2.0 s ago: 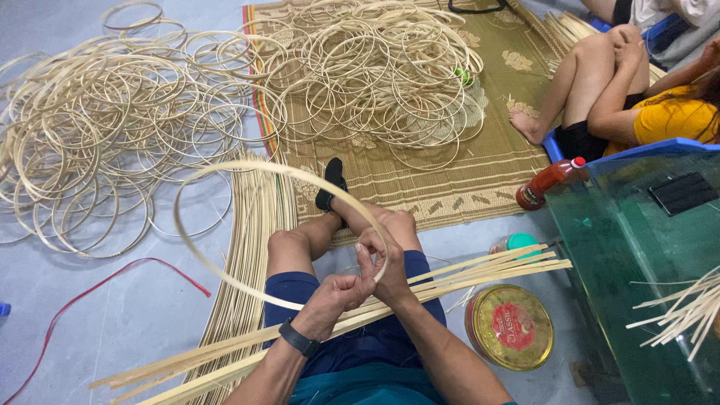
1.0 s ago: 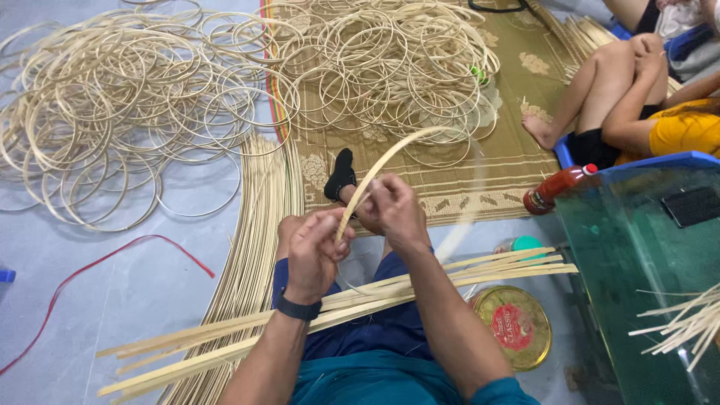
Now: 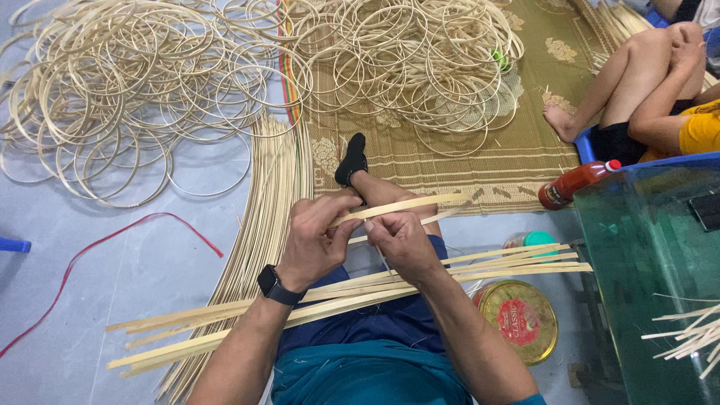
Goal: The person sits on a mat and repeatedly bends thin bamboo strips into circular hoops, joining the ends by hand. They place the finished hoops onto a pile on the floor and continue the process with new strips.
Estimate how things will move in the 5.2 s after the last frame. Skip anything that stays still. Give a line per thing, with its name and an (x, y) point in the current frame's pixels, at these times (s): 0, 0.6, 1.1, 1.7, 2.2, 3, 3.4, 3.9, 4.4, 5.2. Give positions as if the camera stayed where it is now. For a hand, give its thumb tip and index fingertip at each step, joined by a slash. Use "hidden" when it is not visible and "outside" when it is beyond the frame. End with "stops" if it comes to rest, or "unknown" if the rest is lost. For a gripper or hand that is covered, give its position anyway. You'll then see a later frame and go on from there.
bamboo hoop: (399, 216) (432, 228) (402, 202) (420, 287) (416, 247) (403, 199) (395, 183) (359, 146) (372, 145) (375, 211)
thin bamboo binding strip: (379, 250) (347, 202) hidden hidden hidden hidden hidden hidden hidden hidden
left hand: (358, 223)/(356, 205) (342, 202)/(343, 200) (329, 199)/(331, 197) (352, 162)/(349, 223) (338, 174)/(343, 204) (293, 174)/(307, 193) (285, 177)/(300, 199) (261, 188)/(287, 207) (267, 185)/(292, 209) (267, 167)/(270, 192)
right hand: (365, 223)/(371, 244) (352, 210)/(352, 204) (361, 221)/(374, 184) (355, 221)/(371, 195) (407, 165)/(442, 175) (528, 148)/(494, 159) (504, 185)/(476, 197) (451, 211)/(433, 218) (461, 207)/(431, 233) (496, 204)/(487, 239)

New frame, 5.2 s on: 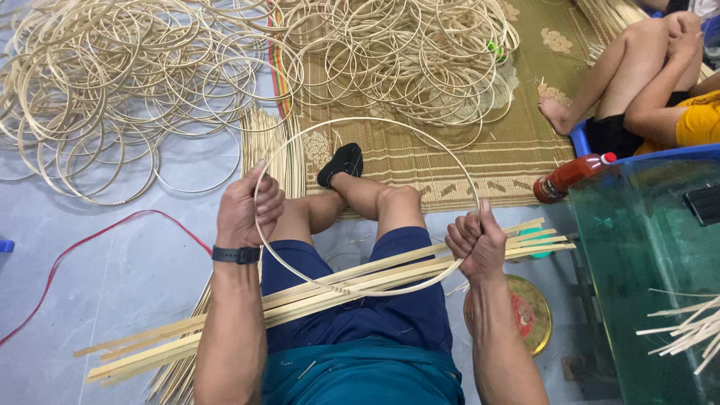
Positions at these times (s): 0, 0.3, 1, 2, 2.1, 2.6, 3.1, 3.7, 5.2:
bamboo hoop: (367, 206) (345, 213) hidden hidden hidden hidden hidden hidden hidden
flat bamboo hoop strip: hidden hidden (341, 267) (424, 249) (415, 245) (337, 255) (332, 235) (335, 237) (316, 204)
left hand: (255, 160)/(259, 186) (250, 168)/(258, 192) (329, 271)/(329, 269) (121, 264)/(116, 266) (99, 246)/(93, 243) (241, 157)/(245, 165) (349, 206)/(341, 219) (354, 213)/(350, 223) (261, 221)/(270, 226)
right hand: (490, 199)/(480, 234) (439, 216)/(430, 212) (450, 227)/(445, 226) (687, 226)/outside (670, 205)/outside (428, 178)/(400, 166) (389, 213)/(351, 208) (390, 214)/(379, 210) (654, 271)/(647, 260)

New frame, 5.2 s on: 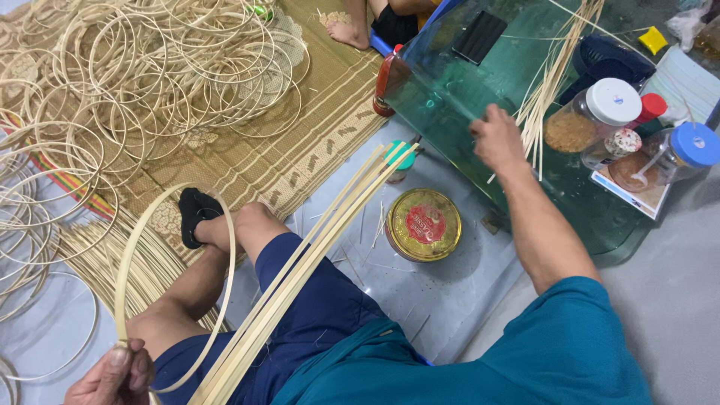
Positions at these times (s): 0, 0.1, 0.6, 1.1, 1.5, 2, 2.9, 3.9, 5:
flat bamboo hoop strip: (175, 287) (174, 286) (156, 289) (142, 295) (161, 285) (140, 284) (135, 254) (201, 272) (157, 269)
bunch of thin bamboo ties: (554, 79) (554, 79) (545, 87) (514, 109) (513, 119) (522, 93) (511, 135) stops
thin bamboo binding strip: hidden hidden hidden hidden hidden hidden hidden (169, 360) (197, 324)
left hand: (121, 354)/(140, 348) (120, 354)/(140, 348) (129, 352)/(146, 344) (158, 325)/(172, 317) (172, 305)/(186, 299) (209, 246)/(219, 243) (217, 215)/(227, 211) (201, 346)/(209, 320) (163, 329)/(180, 316)
right hand: (479, 134)/(469, 129) (449, 133)/(438, 129) (459, 125)/(458, 119) (462, 147)/(455, 125) (486, 167)/(491, 183) (494, 98)/(491, 109) (676, 64)/(663, 84) (250, 320)/(243, 318) (281, 307)/(269, 273)

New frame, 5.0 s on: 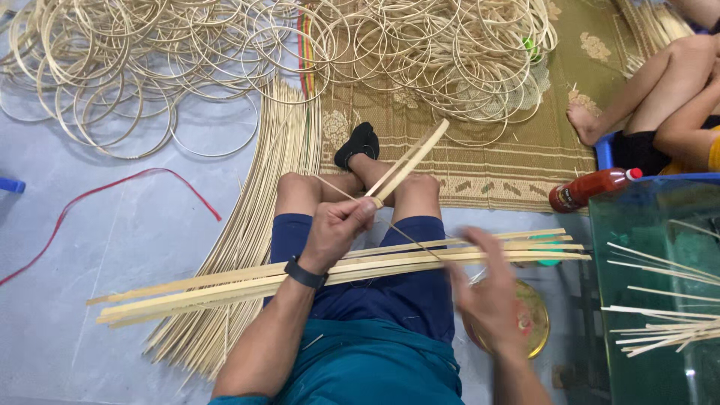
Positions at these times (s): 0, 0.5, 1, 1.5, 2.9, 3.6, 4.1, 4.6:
flat bamboo hoop strip: (403, 166) (404, 184) (401, 200) (395, 212) (401, 187) (413, 215) (373, 164) (383, 171)
thin bamboo binding strip: (388, 224) (377, 233) (396, 238) (387, 226) (374, 201) (391, 239) (339, 204) (349, 223)
left hand: (371, 206)/(381, 208) (367, 221)/(375, 223) (372, 230)/(380, 228) (383, 240)/(384, 243) (357, 223)/(365, 226) (373, 258)/(384, 258) (362, 219)/(369, 206) (366, 240)/(382, 232)
right hand: (449, 268)/(467, 238) (402, 252)/(402, 237) (405, 243)/(406, 247) (388, 208)/(401, 222) (364, 205)/(365, 197) (407, 211)/(407, 219) (357, 251)/(371, 219) (377, 237)/(379, 234)

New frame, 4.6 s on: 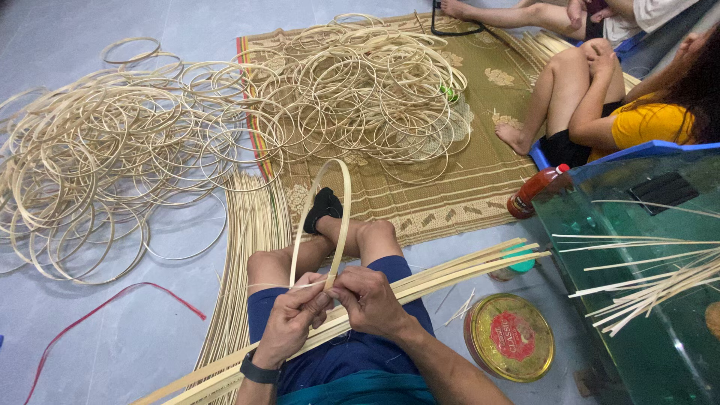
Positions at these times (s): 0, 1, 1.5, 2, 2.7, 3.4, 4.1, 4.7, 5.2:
flat bamboo hoop strip: (322, 231) (337, 247) (373, 276) (335, 255) (376, 283) (321, 233) (345, 258) (339, 329) (279, 327)
thin bamboo binding strip: (304, 286) (293, 358) (329, 264) (303, 331) (350, 304) (345, 335) (304, 290) (306, 285) (314, 285)
left hand: (325, 297)/(338, 286) (328, 289)/(333, 280) (354, 315)/(358, 314) (339, 302)/(339, 281) (361, 324)/(365, 325) (306, 285)/(302, 266) (299, 308)/(293, 296) (300, 283)/(301, 281) (314, 277)/(319, 269)
right hand: (331, 290)/(332, 288) (327, 331)/(323, 332) (334, 243)/(319, 252) (314, 328)/(318, 315) (337, 273)/(331, 277) (325, 277)/(321, 281) (301, 282)/(303, 282) (312, 287)/(315, 282) (320, 288)/(316, 287)

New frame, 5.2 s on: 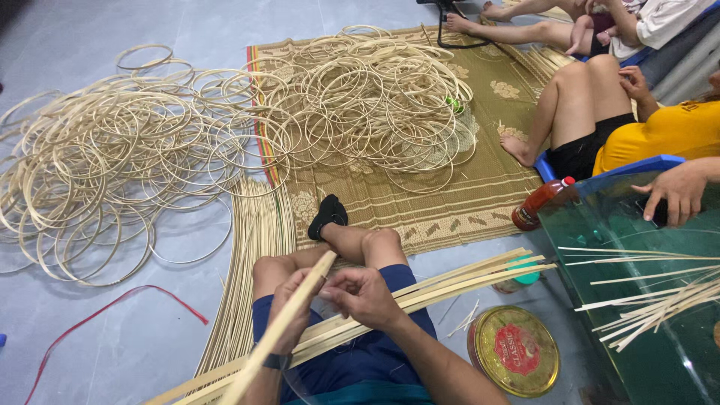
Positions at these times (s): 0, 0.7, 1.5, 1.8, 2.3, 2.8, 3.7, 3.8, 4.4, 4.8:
flat bamboo hoop strip: (283, 332) (233, 342) (286, 274) (307, 286) (368, 238) (416, 296) (415, 300) (413, 301) (406, 301) (373, 293)
thin bamboo binding strip: (319, 290) (309, 275) (374, 284) (375, 269) (338, 264) (337, 253) (323, 283) (326, 278) (331, 273) (337, 264)
left hand: (320, 283)/(324, 275) (325, 283)/(327, 290) (375, 336)/(365, 351) (382, 354)/(371, 370) (315, 284)/(307, 281) (330, 280)/(328, 290) (313, 292)/(313, 299) (321, 291)/(322, 298) (325, 291)/(323, 299) (294, 270)/(300, 273)
right hand: (325, 294)/(322, 292) (332, 296)/(338, 297) (372, 241)/(371, 267) (373, 244)/(376, 267) (382, 213)/(370, 240) (329, 201)/(333, 230) (306, 260)/(317, 268) (315, 254)/(329, 262) (338, 240)/(340, 232) (361, 264)/(366, 268)

